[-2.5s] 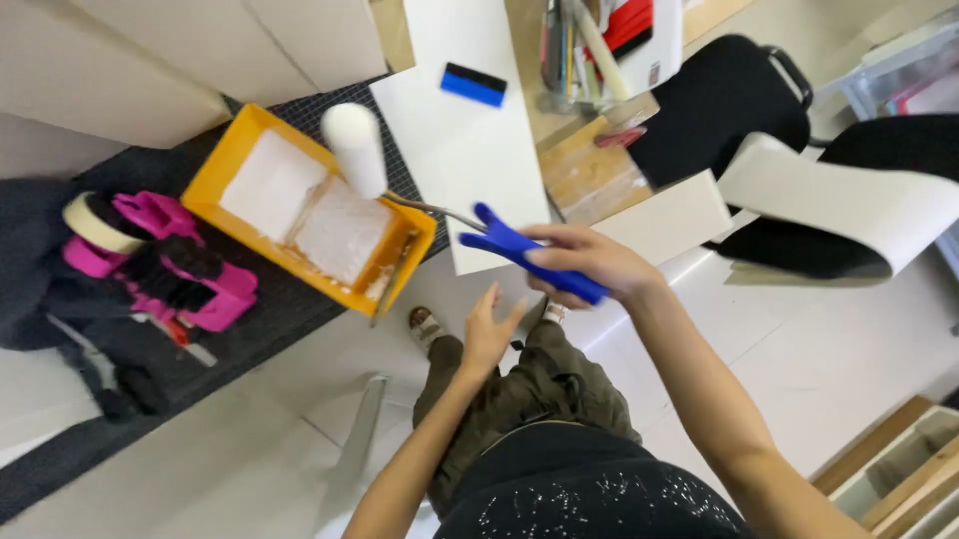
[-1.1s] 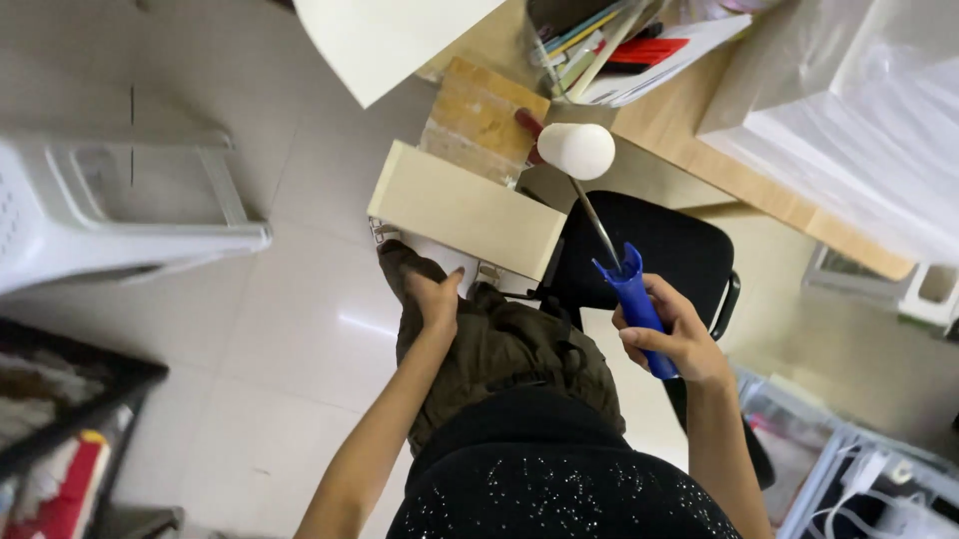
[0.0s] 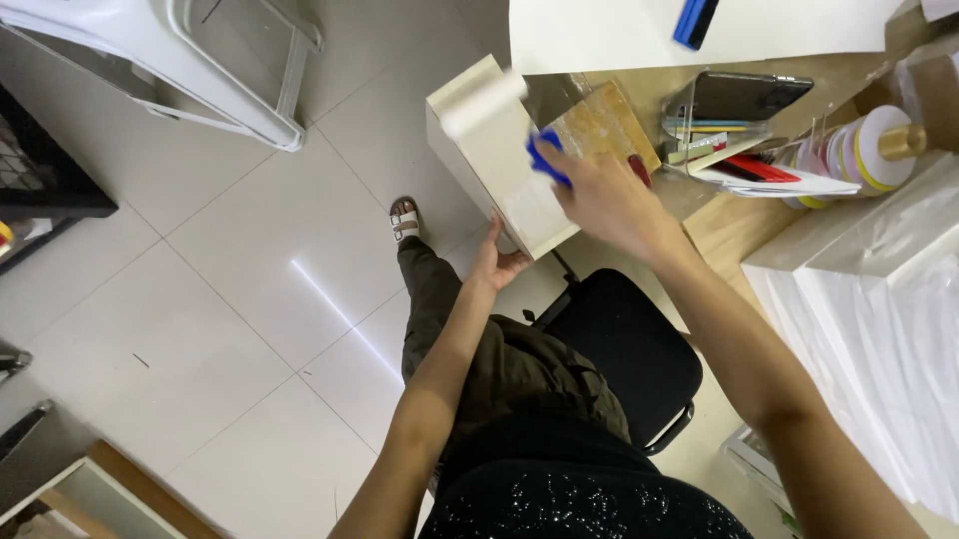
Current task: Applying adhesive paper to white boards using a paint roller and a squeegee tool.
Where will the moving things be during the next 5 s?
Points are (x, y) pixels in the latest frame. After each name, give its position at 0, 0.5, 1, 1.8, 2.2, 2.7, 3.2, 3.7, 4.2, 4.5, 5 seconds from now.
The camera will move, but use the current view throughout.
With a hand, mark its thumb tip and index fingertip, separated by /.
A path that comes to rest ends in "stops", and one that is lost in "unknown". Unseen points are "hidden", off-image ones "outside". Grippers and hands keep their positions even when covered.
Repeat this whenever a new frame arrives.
paint roller with blue handle: (536, 142) (625, 287) (687, 299) (524, 138) (514, 131) (596, 263) (584, 252) (616, 288) (583, 220) (501, 53) (532, 108)
cream board box: (499, 162) (502, 165) (517, 158) (491, 146) (494, 151) (486, 129) (489, 138) (490, 137) (489, 135) (496, 147) (500, 144)
left hand: (494, 211)/(504, 227) (493, 221)/(495, 230) (471, 209)/(488, 220) (502, 213)/(505, 225) (502, 217)/(505, 228) (500, 213)/(511, 224) (497, 209)/(506, 222) (496, 200)/(509, 210) (498, 210)/(515, 215) (502, 209)/(520, 214) (505, 216)/(519, 219)
right hand: (556, 197)/(534, 161) (651, 338)/(631, 295) (722, 366)/(716, 318) (533, 189)/(520, 160) (520, 167)/(504, 139) (609, 322)/(595, 283) (602, 319)/(590, 285) (624, 341)/(614, 308) (596, 280)/(585, 238) (520, 124)/(504, 81) (541, 155)/(525, 118)

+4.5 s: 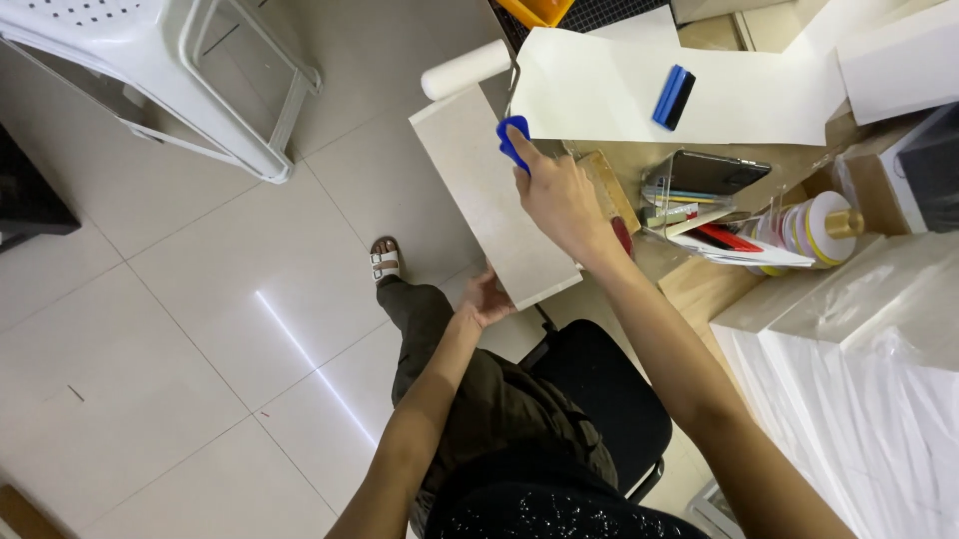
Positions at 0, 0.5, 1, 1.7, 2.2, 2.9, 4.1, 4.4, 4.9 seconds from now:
paint roller with blue handle: (509, 117) (537, 168) (596, 298) (512, 196) (511, 227) (744, 375) (584, 282) (585, 285) (605, 341)
cream board box: (491, 198) (497, 196) (488, 187) (477, 197) (483, 194) (496, 173) (532, 269) stops
left hand: (491, 255)/(507, 261) (494, 262)/(505, 265) (485, 257)/(492, 268) (486, 263)/(485, 275) (480, 259)/(483, 274) (425, 155)/(408, 128) (495, 274)/(479, 208) stops
right hand: (522, 180)/(510, 141) (544, 211)/(529, 176) (615, 353)/(600, 312) (516, 235)/(501, 200) (528, 286)/(513, 241) (761, 454)/(772, 394) (602, 329)/(586, 295) (601, 327)/(584, 292) (624, 389)/(608, 350)

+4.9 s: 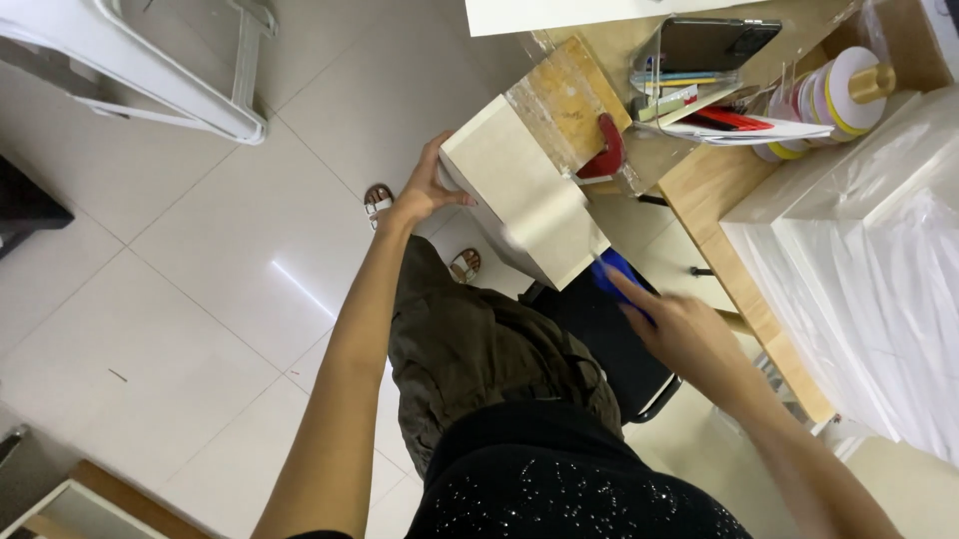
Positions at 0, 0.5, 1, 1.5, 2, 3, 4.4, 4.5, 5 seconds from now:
paint roller with blue handle: (596, 258) (626, 316) (606, 290) (609, 266) (626, 284) (591, 221) outside outside outside
cream board box: (521, 192) (511, 189) (511, 184) (505, 185) (506, 182) (514, 190) (514, 202) (509, 192) (510, 162)
left hand: (478, 204)/(452, 135) (479, 201)/(451, 130) (485, 201)/(461, 128) (483, 199)/(461, 131) (485, 197)/(463, 127) (482, 194)/(457, 126) (421, 133)/(486, 73) (421, 128)/(489, 67) (424, 137)/(479, 52)
right hand: (620, 305)/(600, 266) (657, 372)/(638, 334) (644, 342)/(631, 313) (647, 313)/(639, 283) (660, 333)/(655, 303) (625, 266)/(603, 229) outside outside (610, 191)/(641, 176)

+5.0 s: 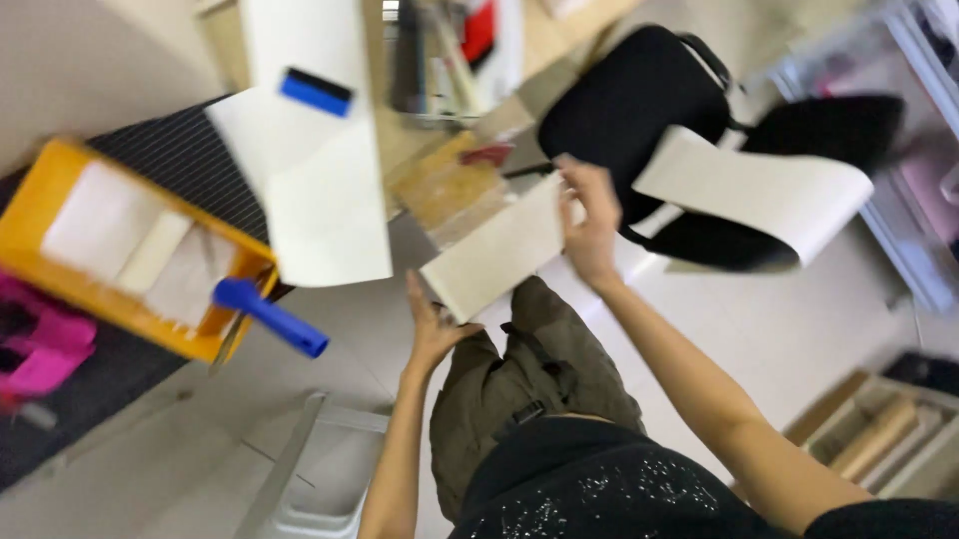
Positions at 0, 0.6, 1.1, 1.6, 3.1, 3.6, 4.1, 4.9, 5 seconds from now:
long white paper sheet: (757, 192) (772, 190) (756, 198) (758, 189) (763, 188) (753, 193) (769, 175) (733, 227) (700, 248)
left hand: (483, 329)/(410, 275) (608, 302)/(589, 290) (657, 185)/(645, 182) (663, 177)/(645, 176) (741, 180)/(716, 198) unknown
right hand: (566, 194)/(561, 171) (775, 206)/(812, 173) (804, 178)/(815, 165) (804, 171)/(807, 164) (792, 183)/(805, 169) (786, 190)/(788, 174) (810, 145)/(802, 143) (814, 172)/(805, 183) (782, 198)/(779, 208)

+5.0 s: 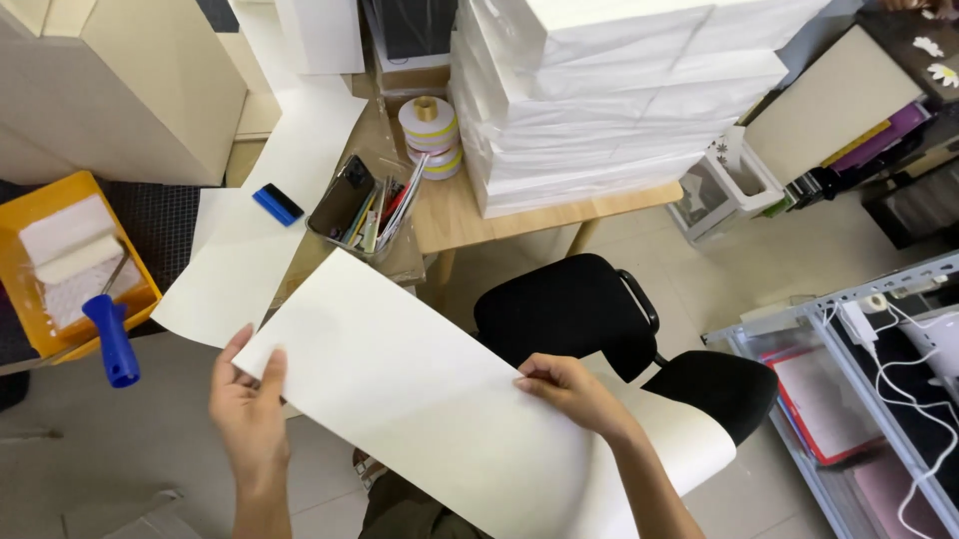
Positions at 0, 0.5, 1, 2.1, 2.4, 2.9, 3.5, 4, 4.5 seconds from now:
long white paper sheet: (435, 397) (458, 362) (299, 412) (356, 357) (360, 356) stops
left hand: (283, 355)/(250, 331) (330, 380)/(332, 352) (141, 415)/(164, 408) (278, 417)/(281, 428) stops
right hand: (521, 380)/(520, 390) (559, 362)/(553, 354) (419, 409)/(416, 409) (403, 305)/(403, 305) (405, 306)/(406, 306) (426, 293)/(426, 286) (434, 367)/(438, 374) stops

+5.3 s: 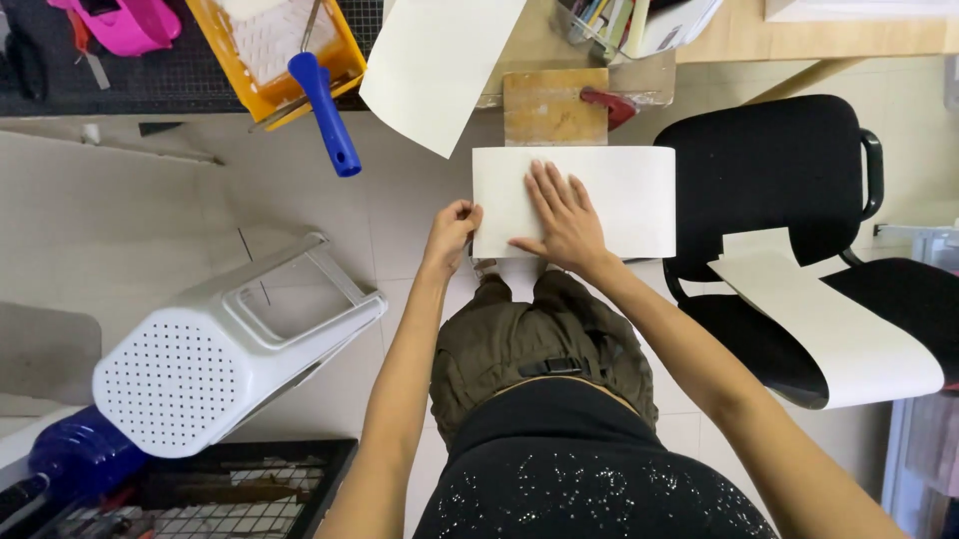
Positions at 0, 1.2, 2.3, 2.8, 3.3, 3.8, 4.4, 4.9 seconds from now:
cream board box: hidden (588, 212) (606, 201) (614, 196) (611, 203) (619, 198) stops
long white paper sheet: (574, 202) (600, 208) (611, 200) (617, 197) (610, 203) (619, 198) stops
blue and black squeegee: outside outside (555, 196) (533, 183) (661, 224) (662, 252) (523, 243) (576, 218)
left hand: (484, 204)/(483, 210) (504, 207)/(503, 193) (526, 209)/(531, 188) (526, 210)/(528, 190) (524, 209)/(531, 183) (525, 205)/(532, 182) stops
right hand: (506, 242)/(524, 175) outside (560, 197)/(574, 188) (562, 189)/(567, 169) (660, 232)/(691, 212) (648, 248)/(681, 249) (536, 224)/(524, 212) (585, 197)/(575, 183)

